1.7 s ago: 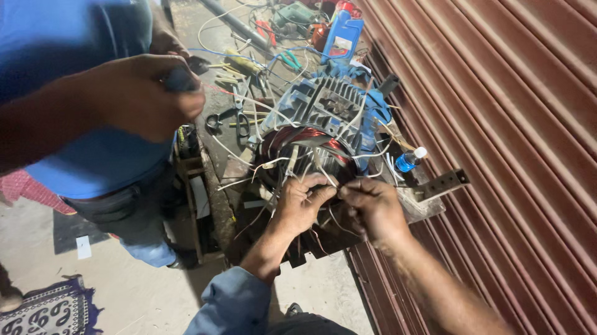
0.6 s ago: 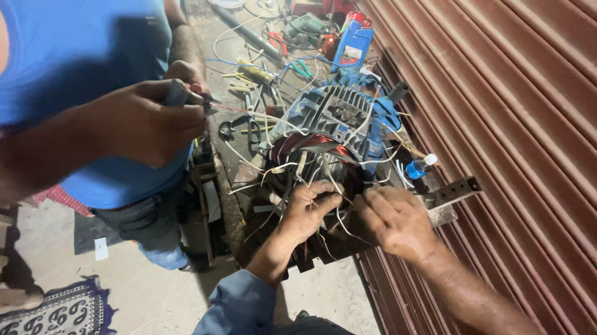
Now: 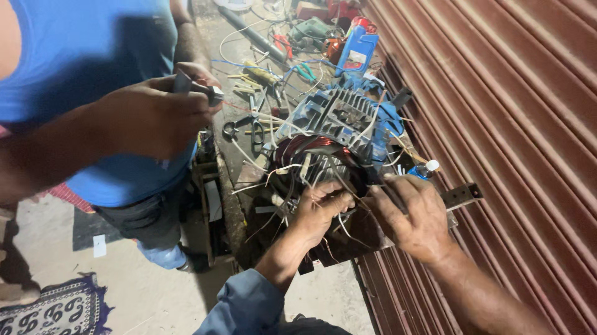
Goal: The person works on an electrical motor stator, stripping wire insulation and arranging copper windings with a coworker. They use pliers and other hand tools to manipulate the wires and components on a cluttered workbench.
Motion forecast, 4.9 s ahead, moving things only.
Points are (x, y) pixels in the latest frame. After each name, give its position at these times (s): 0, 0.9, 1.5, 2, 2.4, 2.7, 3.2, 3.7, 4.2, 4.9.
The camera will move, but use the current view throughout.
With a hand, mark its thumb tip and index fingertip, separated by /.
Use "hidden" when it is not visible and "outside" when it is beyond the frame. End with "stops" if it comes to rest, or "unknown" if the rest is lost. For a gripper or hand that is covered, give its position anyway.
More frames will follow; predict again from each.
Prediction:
sleeved stator lead with twisted copper end: (351, 192) (350, 182) (348, 187) (356, 177) (365, 175) (362, 181) (365, 179) (364, 171) (375, 185) (375, 185)
left hand: (348, 197)/(352, 190) (349, 196)/(351, 188) (343, 206)/(342, 193) (350, 202)/(352, 191) (378, 232)/(359, 186) (340, 224)/(332, 207) (325, 184)/(328, 166) (312, 229)/(312, 213) (310, 217)/(313, 202) (331, 224)/(326, 220)
right hand: (376, 206)/(374, 190) (378, 199)/(364, 180) (380, 196)/(366, 187) (373, 178)/(375, 178) (386, 184)/(388, 159) (394, 188)/(377, 169) (387, 189)/(382, 177) (400, 181)/(406, 165) (323, 238)/(322, 235) (329, 249)/(325, 252)

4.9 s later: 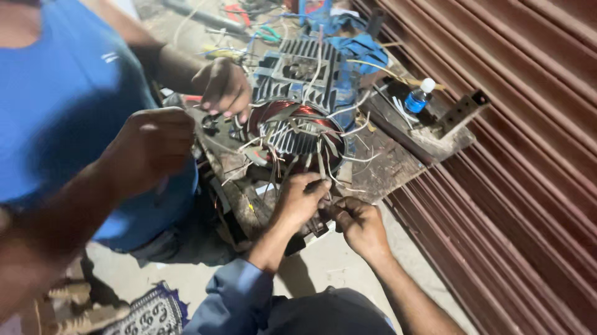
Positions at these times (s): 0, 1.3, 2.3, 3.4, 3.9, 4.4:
white sleeved stator lead wire: (323, 171) (324, 175) (332, 181) (330, 173) (323, 171) (325, 173)
left hand: (329, 183)/(325, 181) (268, 197)/(265, 186) (327, 190)/(313, 156) (334, 195)/(319, 162) (274, 197)/(275, 163) (280, 196)/(287, 185)
right hand: (334, 209)/(332, 213) (334, 209)/(335, 202) (347, 205)/(343, 205) (335, 205)/(333, 203) (332, 201)/(329, 204) (327, 205)/(326, 206)

